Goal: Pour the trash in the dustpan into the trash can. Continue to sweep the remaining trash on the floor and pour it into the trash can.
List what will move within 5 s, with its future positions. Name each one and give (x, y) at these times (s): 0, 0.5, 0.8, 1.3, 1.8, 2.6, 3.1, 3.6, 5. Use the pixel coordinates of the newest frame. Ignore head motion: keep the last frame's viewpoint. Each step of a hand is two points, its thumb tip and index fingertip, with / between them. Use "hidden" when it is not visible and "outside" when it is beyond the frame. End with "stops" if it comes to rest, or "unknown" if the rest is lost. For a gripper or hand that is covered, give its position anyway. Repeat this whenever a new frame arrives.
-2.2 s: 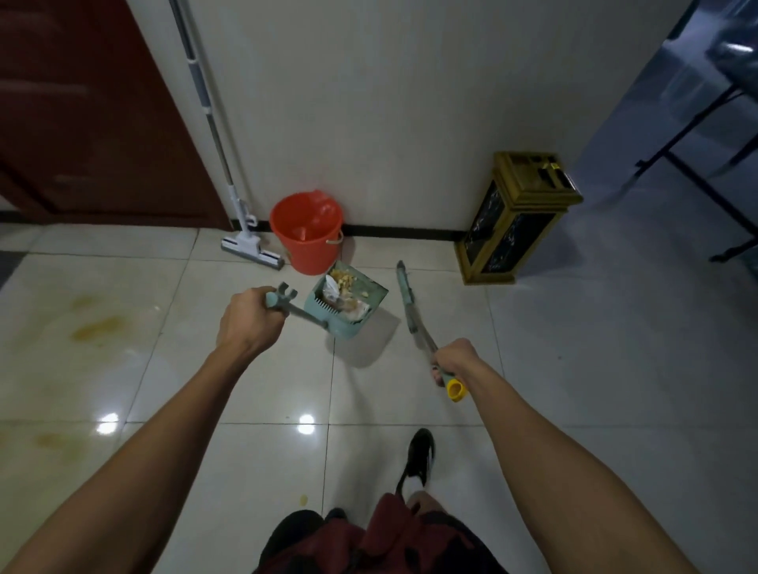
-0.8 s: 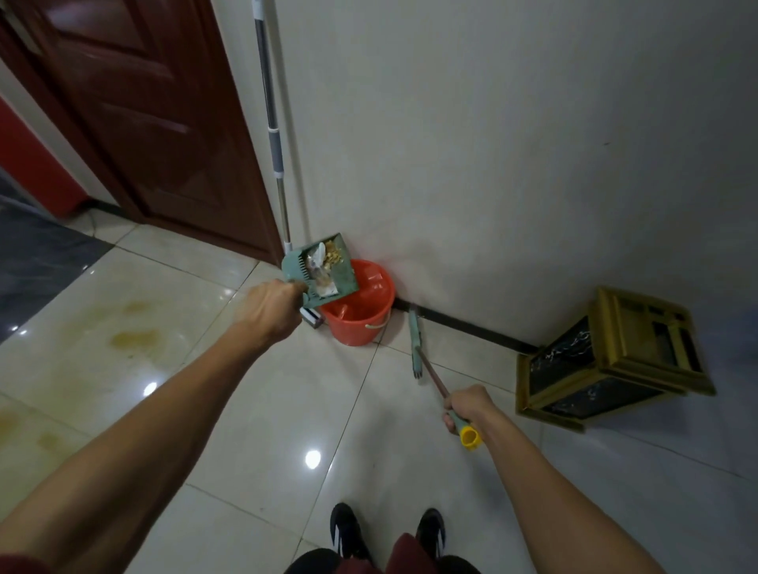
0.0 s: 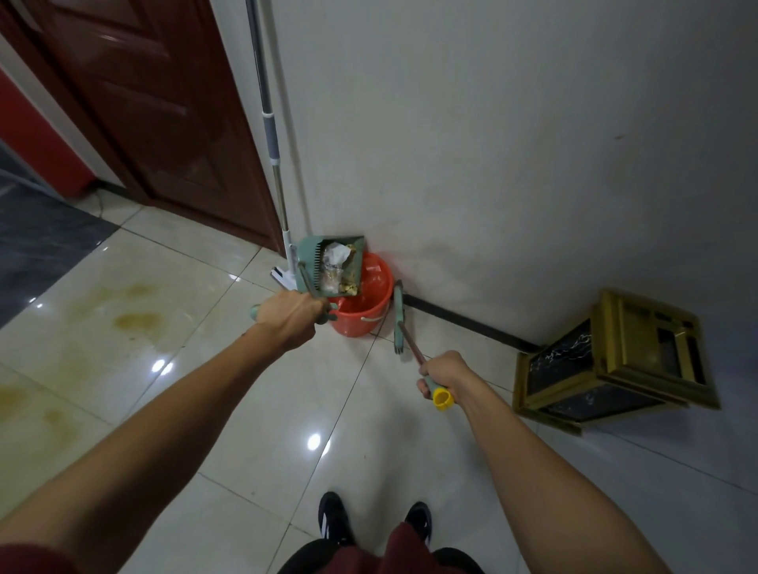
green long-handled dustpan: (328, 266) (334, 265) (339, 265) (347, 271) (352, 282) (355, 289) (337, 295) (317, 404) outside
green broom with yellow handle tip: (413, 348) (412, 346) (419, 340) (420, 345) (419, 346) (418, 348) (413, 361) (436, 401) outside
pile of white paper and food scraps: (338, 265) (344, 273) (343, 277) (347, 289) (348, 301) (356, 312) (360, 319) (360, 319) hidden
left hand: (309, 317)/(319, 315) (325, 325)/(330, 318) (334, 334)/(336, 326) (337, 343)/(337, 331) (342, 354)/(343, 342) (348, 347)/(357, 332) (308, 341)/(327, 326) (291, 473)/(299, 441) outside
right hand: (426, 375)/(427, 371) (422, 370)/(425, 368) (429, 369)/(429, 367) (428, 374)/(425, 374) (429, 377)/(426, 376) (427, 378)/(425, 376) (414, 388)/(420, 385) (441, 431)/(436, 422) outside

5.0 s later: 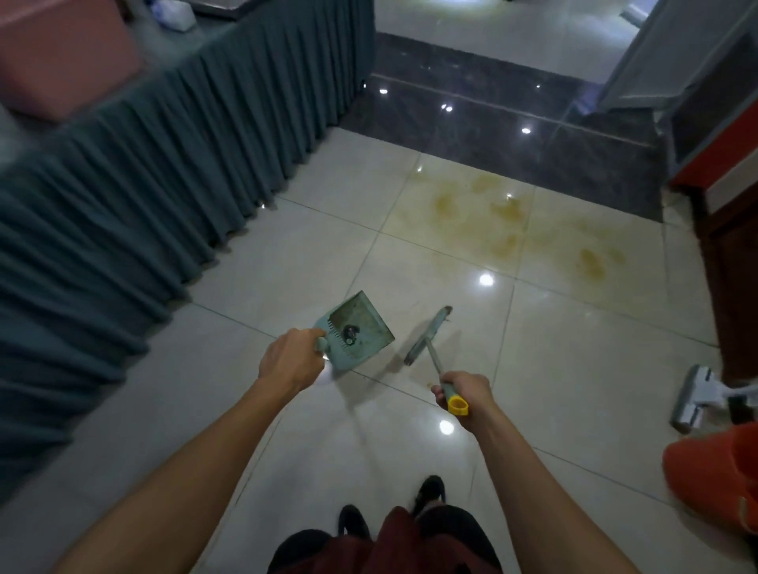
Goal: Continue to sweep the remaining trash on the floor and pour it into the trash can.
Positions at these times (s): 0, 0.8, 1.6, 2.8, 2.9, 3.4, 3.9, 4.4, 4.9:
green long-handled dustpan: (352, 335) (349, 243) (345, 227) (351, 242) (361, 248) (404, 283) (418, 289) (399, 273) (389, 265)
green broom with yellow handle tip: (436, 362) (404, 250) (396, 269) (403, 304) (412, 319) (444, 351) (474, 357) (397, 347) (417, 342)
left hand: (309, 353)/(315, 356) (313, 255)/(319, 255) (303, 224)/(310, 226) (318, 230)/(324, 234) (328, 235)/(335, 240) (373, 259)/(378, 265) (381, 265)/(387, 271) (371, 250)/(381, 257) (380, 241)/(385, 248)
right hand: (442, 383)/(442, 386) (405, 267)/(404, 271) (379, 297)/(385, 298) (392, 336)/(396, 340) (398, 352)/(402, 357) (424, 385)/(422, 392) (445, 372)/(448, 377) (361, 363)/(359, 367) (353, 358)/(374, 364)

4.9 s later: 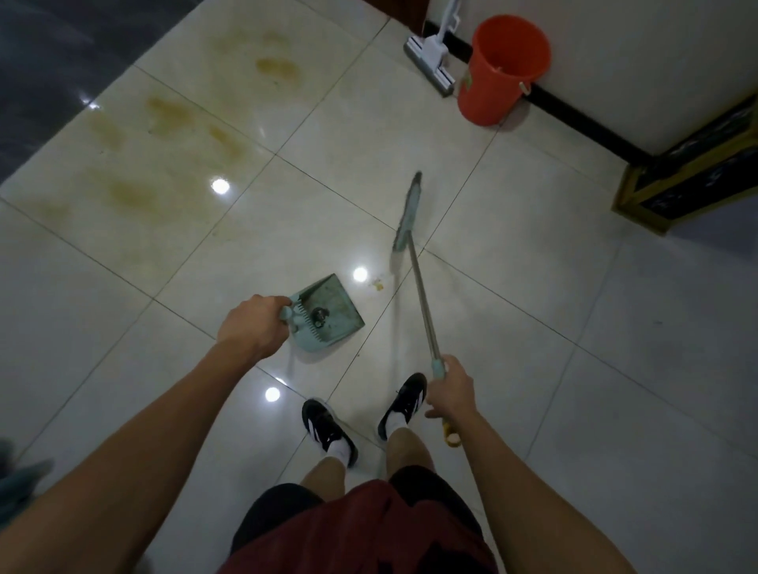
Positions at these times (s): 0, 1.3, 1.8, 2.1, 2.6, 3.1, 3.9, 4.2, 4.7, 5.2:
green long-handled dustpan: (322, 315) (339, 280) (333, 288) (311, 300) (295, 312) (268, 327) (286, 300) (368, 231) (509, 97) outside
green broom with yellow handle tip: (423, 302) (423, 314) (390, 313) (397, 294) (364, 338) (376, 317) (379, 288) (465, 243) (575, 173) (612, 85)
small yellow scrap: (378, 285) (378, 285) (333, 279) (319, 288) (308, 293) (287, 304) (302, 280) (341, 226) (426, 136) (482, 47)
left hand: (281, 322)/(290, 316) (308, 278)/(311, 263) (308, 284)/(306, 276) (284, 298)/(282, 284) (267, 314)/(268, 301) (235, 320)/(235, 308) (248, 296)/(256, 290) (321, 224)/(330, 224) (455, 93)/(465, 93) outside
right hand: (437, 384)/(439, 358) (446, 370)/(447, 357) (430, 378)/(422, 367) (441, 364)/(434, 342) (404, 393)/(395, 390) (409, 380)/(408, 360) (421, 358)/(412, 339) (493, 299)/(478, 294) (581, 218)/(577, 213) (616, 106)/(610, 109)

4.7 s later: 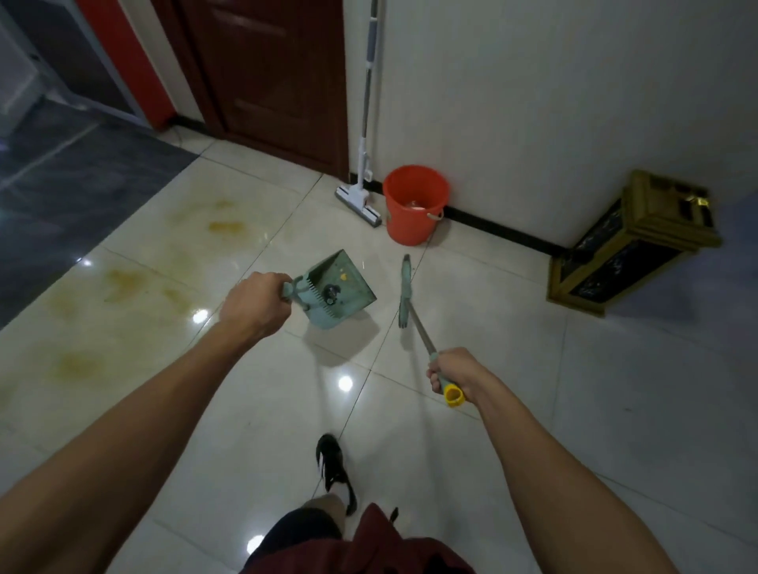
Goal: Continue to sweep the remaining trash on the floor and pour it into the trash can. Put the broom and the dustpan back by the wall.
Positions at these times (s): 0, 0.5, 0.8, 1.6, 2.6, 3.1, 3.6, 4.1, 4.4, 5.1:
green long-handled dustpan: (333, 291) (373, 164) (404, 114) (428, 104) (427, 104) (401, 89) (486, 113) (541, 165) (541, 165) (547, 158)
green broom with yellow handle tip: (423, 333) (447, 248) (467, 204) (464, 186) (457, 183) (448, 176) (513, 195) (571, 218) (576, 203) (585, 166)
small yellow scrap: (343, 277) (383, 167) (408, 122) (434, 123) hidden hidden hidden hidden hidden hidden
left hand: (280, 299)/(292, 295) (329, 171)/(337, 169) (367, 122)/(375, 119) (405, 142)/(407, 144) (412, 138)/(417, 140) (380, 110)/(389, 103) (457, 130)/(463, 127) (510, 170)/(518, 171) (523, 171)/(527, 173) (540, 165)/(539, 168)
right hand: (438, 373)/(433, 369) (454, 264)/(452, 266) (473, 214)/(467, 215) (472, 185)/(463, 189) (467, 181)/(462, 190) (453, 180)/(447, 182) (517, 207)/(514, 214) (577, 231)/(575, 237) (582, 217)/(580, 224) (594, 171)/(592, 178)

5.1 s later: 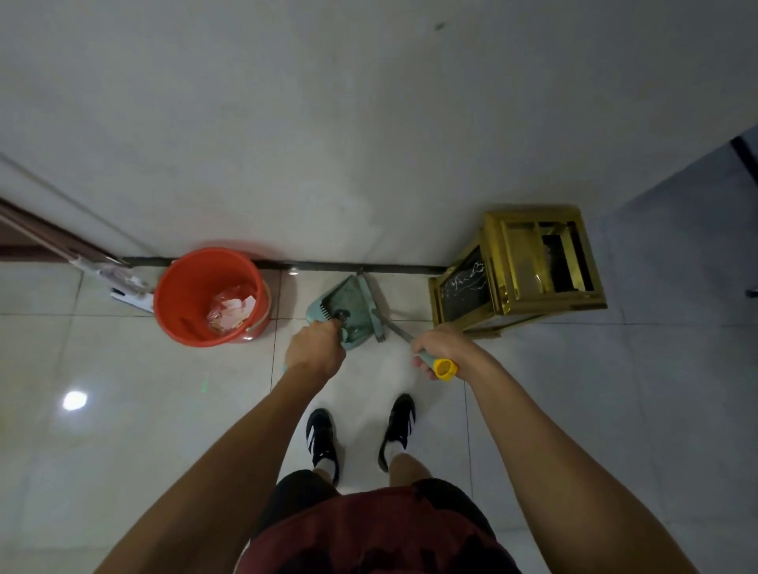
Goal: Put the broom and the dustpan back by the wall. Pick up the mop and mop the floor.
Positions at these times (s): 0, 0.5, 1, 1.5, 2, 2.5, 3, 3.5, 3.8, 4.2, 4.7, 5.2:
green long-handled dustpan: (343, 314) (337, 317) (339, 329) (342, 326) (343, 326) (332, 325) (340, 322) (351, 303) (345, 307) (334, 309) stops
green broom with yellow handle tip: (402, 334) (391, 326) (386, 346) (381, 354) (378, 360) (360, 345) (336, 309) (344, 279) (341, 276) (333, 278) stops
left hand: (334, 342)/(337, 335) (355, 359)/(359, 337) (376, 380)/(379, 353) (375, 395)/(382, 358) (376, 398)/(392, 362) (375, 374)/(374, 347) (344, 321)/(342, 307) (349, 283)/(342, 273) (344, 269)/(337, 262) (282, 347)/(282, 345) (68, 490)/(71, 476) outside
right hand: (415, 350)/(417, 352) (407, 334)/(407, 335) (401, 368)/(402, 370) (393, 382)/(396, 386) (424, 362)/(423, 371) (444, 377)/(447, 385) (405, 318)/(402, 310) (403, 299)/(403, 291) (404, 303)/(401, 295) (354, 362)/(351, 349) (165, 430)/(162, 412) (19, 434)/(25, 412)

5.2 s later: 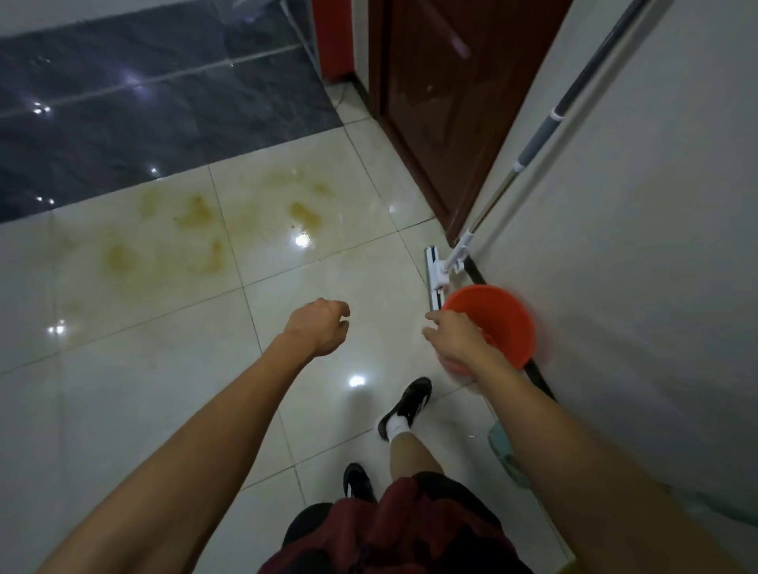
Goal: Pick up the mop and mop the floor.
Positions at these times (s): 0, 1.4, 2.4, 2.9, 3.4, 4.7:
white sponge mop with metal pole: (539, 140) (533, 134) (437, 231) (368, 305) (358, 361) (314, 282)
left hand: (346, 319)/(344, 310) (499, 152)/(514, 145) (423, 240)/(437, 242) (361, 308)/(372, 311) (367, 358)/(367, 360) (330, 272)/(326, 271)
right hand: (426, 330)/(428, 315) (537, 130)/(544, 129) (433, 238)/(439, 243) (370, 324)/(368, 311) (349, 370)/(347, 380) (308, 309)/(311, 308)

